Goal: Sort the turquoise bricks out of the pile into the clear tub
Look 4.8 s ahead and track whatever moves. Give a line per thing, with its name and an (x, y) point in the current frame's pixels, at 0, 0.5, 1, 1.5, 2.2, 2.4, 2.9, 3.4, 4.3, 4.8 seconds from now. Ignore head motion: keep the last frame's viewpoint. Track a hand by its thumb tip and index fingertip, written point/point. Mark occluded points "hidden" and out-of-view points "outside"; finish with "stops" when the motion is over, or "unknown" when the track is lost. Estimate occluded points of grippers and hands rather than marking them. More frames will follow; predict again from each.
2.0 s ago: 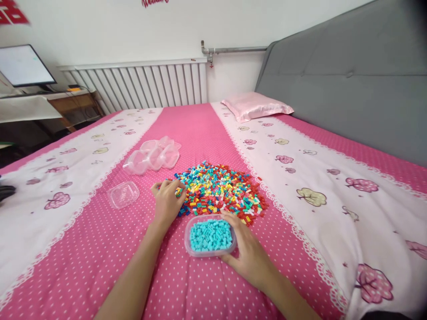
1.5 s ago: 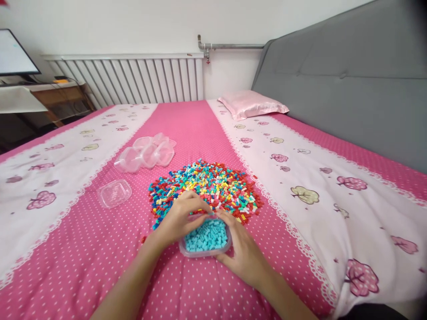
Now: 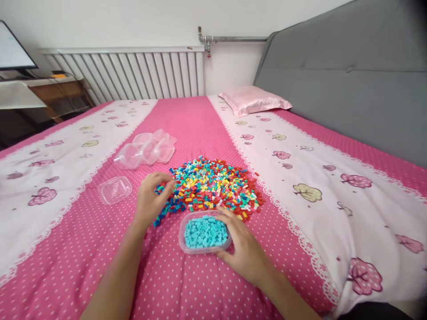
left hand: (174, 182)/(174, 186) (158, 183)/(163, 179) (165, 177)/(168, 179) (163, 176)/(166, 180) (198, 217)/(200, 212) (198, 220)/(200, 219) (197, 225)/(198, 223) (201, 224)/(195, 218) (199, 222)/(199, 211) (197, 227)/(201, 213)

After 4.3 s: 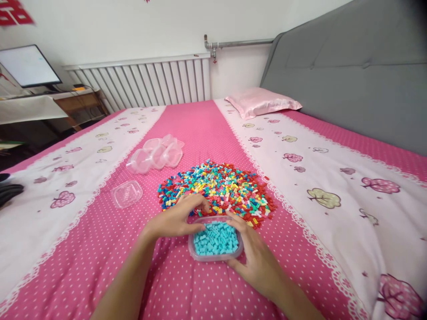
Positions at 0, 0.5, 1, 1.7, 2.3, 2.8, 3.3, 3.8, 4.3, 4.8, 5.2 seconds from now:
left hand: (208, 227)/(208, 215) (206, 232)/(210, 218) (205, 238)/(210, 220) (209, 239)/(210, 219) (161, 188)/(163, 189) (151, 181)/(153, 182) (178, 180)/(174, 174) (182, 181)/(185, 180) (205, 236)/(208, 233) (201, 228)/(205, 230) (202, 231)/(201, 231)

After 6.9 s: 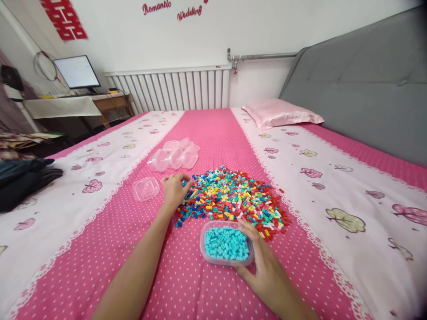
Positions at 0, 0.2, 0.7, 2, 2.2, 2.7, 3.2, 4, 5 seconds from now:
left hand: (191, 180)/(190, 181) (191, 179)/(191, 179) (226, 231)/(223, 227) (222, 247)/(222, 242) (223, 241)/(222, 240) (195, 182)/(196, 176) (198, 184)/(199, 183) (199, 182)/(200, 184) (222, 221)/(230, 225)

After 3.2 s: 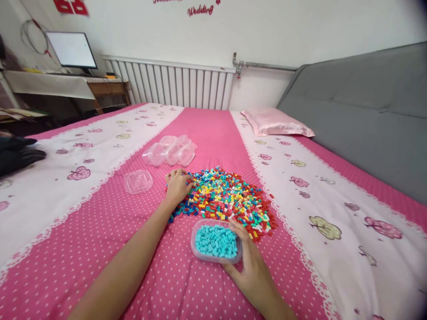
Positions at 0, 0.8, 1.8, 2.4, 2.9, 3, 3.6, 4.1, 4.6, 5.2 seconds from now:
left hand: (192, 182)/(193, 181) (193, 180)/(194, 182) (214, 220)/(221, 225) (211, 235)/(212, 235) (209, 230)/(211, 229) (210, 230)/(210, 227) (203, 196)/(203, 196) (192, 178)/(195, 177) (198, 180)/(200, 177) (200, 183)/(201, 182)

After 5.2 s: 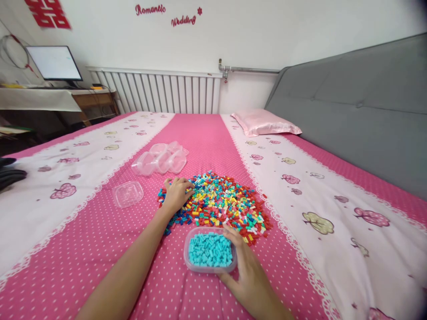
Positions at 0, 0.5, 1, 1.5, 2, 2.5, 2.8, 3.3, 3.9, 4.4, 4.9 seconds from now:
left hand: (193, 191)/(194, 189) (190, 189)/(194, 191) (215, 234)/(221, 237) (220, 237)/(226, 236) (218, 236)/(221, 236) (216, 236)/(220, 236) (217, 236)/(221, 234) (224, 248)/(233, 220) (212, 241)/(212, 231) (202, 242)/(204, 232) (207, 238)/(203, 233)
right hand: (218, 264)/(223, 234) (219, 265)/(223, 233) (220, 264)/(223, 233) (223, 265)/(224, 233) (220, 265)/(224, 233) (220, 266)/(223, 233) (219, 265)/(224, 233) (223, 266)/(224, 233) (222, 265)/(226, 249) (222, 266)/(227, 250) (217, 272)/(225, 241)

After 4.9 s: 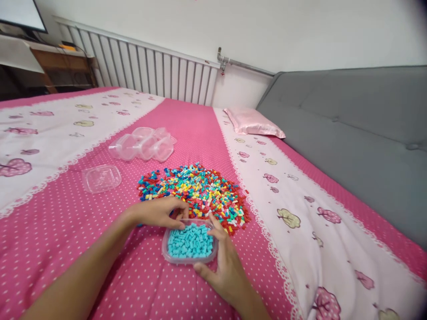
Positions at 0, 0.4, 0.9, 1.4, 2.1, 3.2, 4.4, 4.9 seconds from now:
clear plastic tub of turquoise bricks: (190, 242) (190, 242) (185, 245) (175, 243) (175, 250) (178, 257) (175, 258) (176, 251)
left hand: (188, 230)/(184, 225) (188, 233)/(183, 226) (168, 249)/(177, 211) (165, 260)/(159, 222) (165, 265)/(167, 233) (168, 274)/(172, 239) (165, 275)/(162, 231) (157, 268)/(159, 230)
right hand: (195, 263)/(206, 234) (196, 268)/(205, 232) (190, 261)/(194, 231) (179, 265)/(195, 220) (179, 267)/(190, 227) (177, 300)/(178, 240) (180, 273)/(191, 231) (219, 211)/(211, 208)

